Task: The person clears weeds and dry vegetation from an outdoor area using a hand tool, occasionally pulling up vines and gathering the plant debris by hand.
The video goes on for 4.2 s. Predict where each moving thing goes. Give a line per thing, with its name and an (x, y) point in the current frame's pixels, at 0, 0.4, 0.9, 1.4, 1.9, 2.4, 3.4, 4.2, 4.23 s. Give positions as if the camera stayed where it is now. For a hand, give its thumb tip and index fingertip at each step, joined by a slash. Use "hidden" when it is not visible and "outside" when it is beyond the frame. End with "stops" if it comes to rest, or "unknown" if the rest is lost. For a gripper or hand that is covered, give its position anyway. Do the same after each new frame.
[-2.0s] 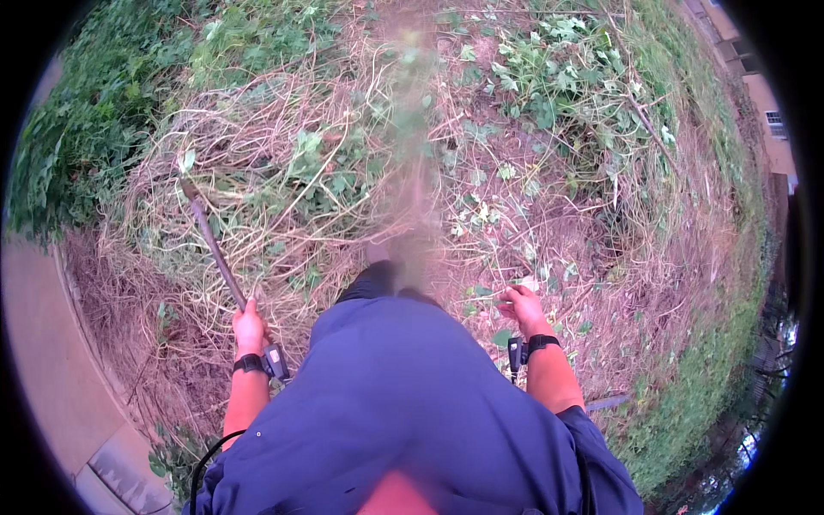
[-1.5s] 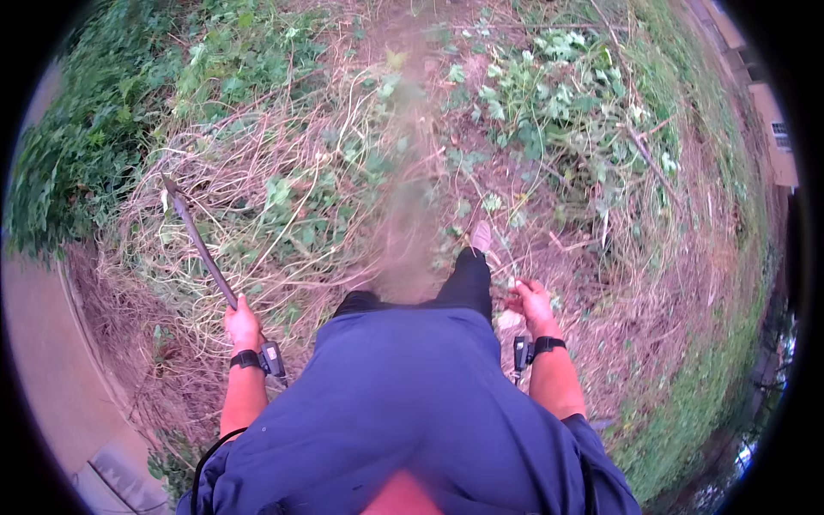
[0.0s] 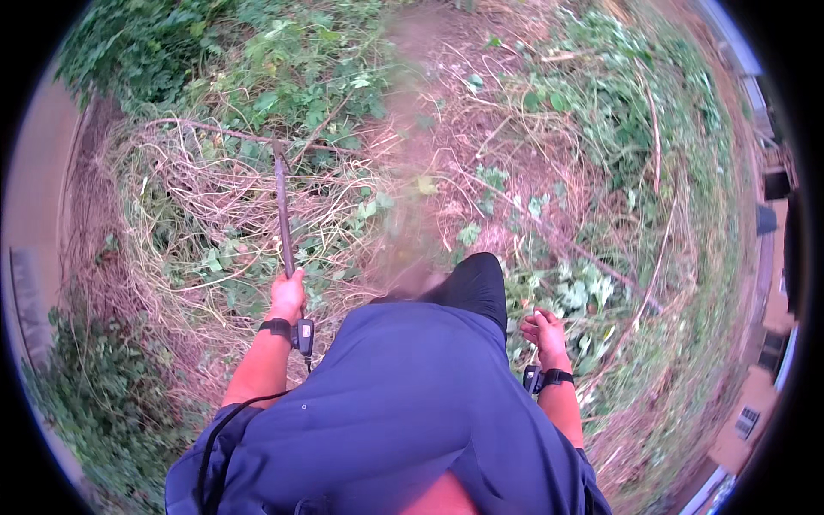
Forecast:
long-handled sickle: (283, 212) (285, 194) (291, 134) (289, 81) (267, 69) (281, 49) (271, 29) (188, 2) (187, 1)
left hand: (300, 270)/(299, 279) (316, 244)/(317, 257) (334, 172)/(337, 183) (326, 104)/(332, 114) (304, 78)/(310, 86) (318, 50)/(329, 50) (314, 18)/(324, 21) outside outside
right hand: (538, 314)/(536, 310) (553, 202)/(550, 202) (576, 145)/(572, 150) (551, 91)/(548, 96) outside outside outside outside outside

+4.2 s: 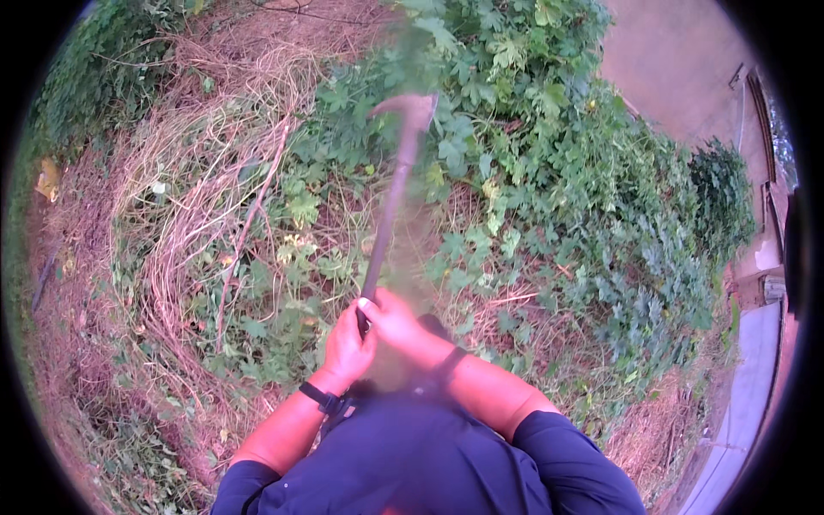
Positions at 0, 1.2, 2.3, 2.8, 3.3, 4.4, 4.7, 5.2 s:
long-handled sickle: (391, 203) (489, 128) (517, 82) (539, 44) (557, 153) (606, 44) (540, 79) (526, 259)
tangled vines with yellow flowers: (496, 75) (475, 67) (507, 58) (482, 76) (512, 96) (495, 93) (488, 94) (501, 171)
left hand: (372, 322)/(360, 305) (316, 348)/(315, 353) (310, 318)/(309, 322) (316, 335)/(314, 340) (314, 334)/(313, 338) (323, 312)/(320, 316) (325, 325)/(323, 329) (310, 351)/(308, 354)
right hand: (366, 298)/(365, 299) (494, 177)/(498, 188) (522, 157)/(523, 164) (535, 68)/(538, 79) (546, 219)/(547, 229) (595, 78)/(590, 90) (541, 108)/(540, 114) (510, 330)/(509, 339)

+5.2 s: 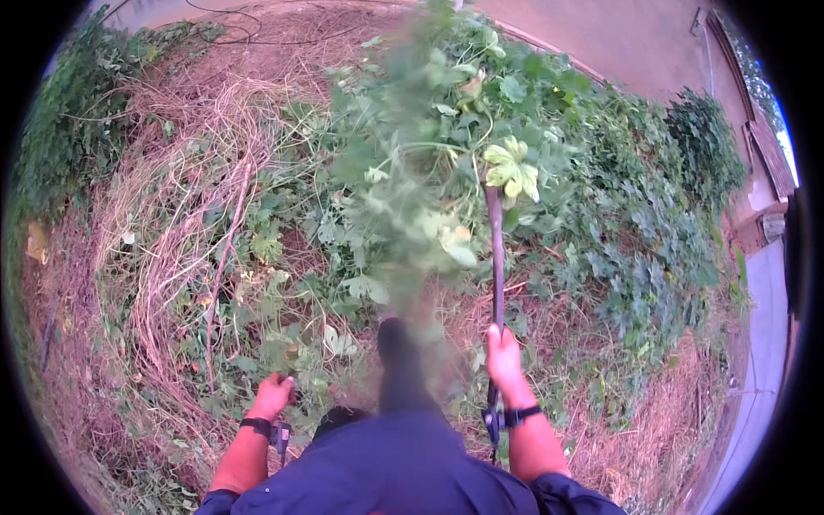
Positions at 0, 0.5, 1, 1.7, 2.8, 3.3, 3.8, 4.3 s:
long-handled sickle: (497, 251) (472, 270) (405, 182) (430, 92) (350, 244) (355, 271) (343, 240) (354, 196)
bunch of leafy green vines: hidden hidden hidden (495, 117) (474, 122) (461, 106) (535, 164) (546, 323)
tangled vines with yellow flowers: (444, 161) (431, 152) (432, 146) (432, 138) (402, 168) (392, 172) (405, 155) (427, 151)
left hand: (289, 381)/(289, 384) (279, 396)/(280, 397) (443, 282)/(440, 276) (416, 126)/(409, 131) (323, 316)/(314, 313) (336, 327)/(325, 322) (319, 309)/(311, 308) (329, 264)/(319, 266)
right hand: (492, 330)/(494, 339) (479, 351)/(485, 360) (436, 292)/(446, 287) (464, 170)/(479, 163) (473, 186)/(477, 172) (452, 128)/(486, 109) (552, 193)/(552, 190) (562, 368)/(561, 378)

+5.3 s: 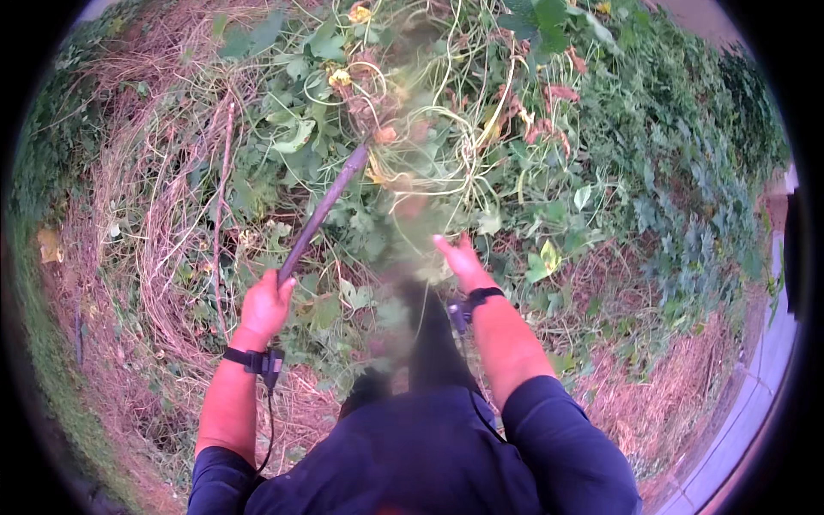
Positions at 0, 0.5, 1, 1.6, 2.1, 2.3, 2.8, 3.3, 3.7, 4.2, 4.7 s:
long-handled sickle: (327, 206) (317, 188) (310, 174) (400, 91) (475, 90) outside (546, 186) (522, 11) (531, 164) (490, 39) (524, 190)
tangled vines with yellow flowers: (412, 135) (404, 155) (384, 133) (404, 61) (404, 61) (404, 61) (433, 138) (418, 125) (432, 136) (413, 130) (431, 142)
left hand: (290, 286)/(279, 284) (267, 261)/(253, 260) (267, 244)/(254, 242) (397, 180)/(397, 186) (440, 205)/(439, 195) (367, 257)/(364, 252) (331, 326)/(330, 325) (332, 324)/(332, 323) (329, 331)/(329, 333) (336, 333)/(336, 334) (324, 338)/(323, 337)
right hand: (436, 243)/(461, 232) (422, 254)/(413, 262) (365, 244)/(370, 245) (429, 201)/(433, 188) (485, 188)/(482, 202) (498, 27)/(498, 52) (549, 277)/(545, 294) (527, 46)/(518, 71) (537, 252)/(537, 262) (494, 80)/(493, 108) (519, 303)/(514, 323)

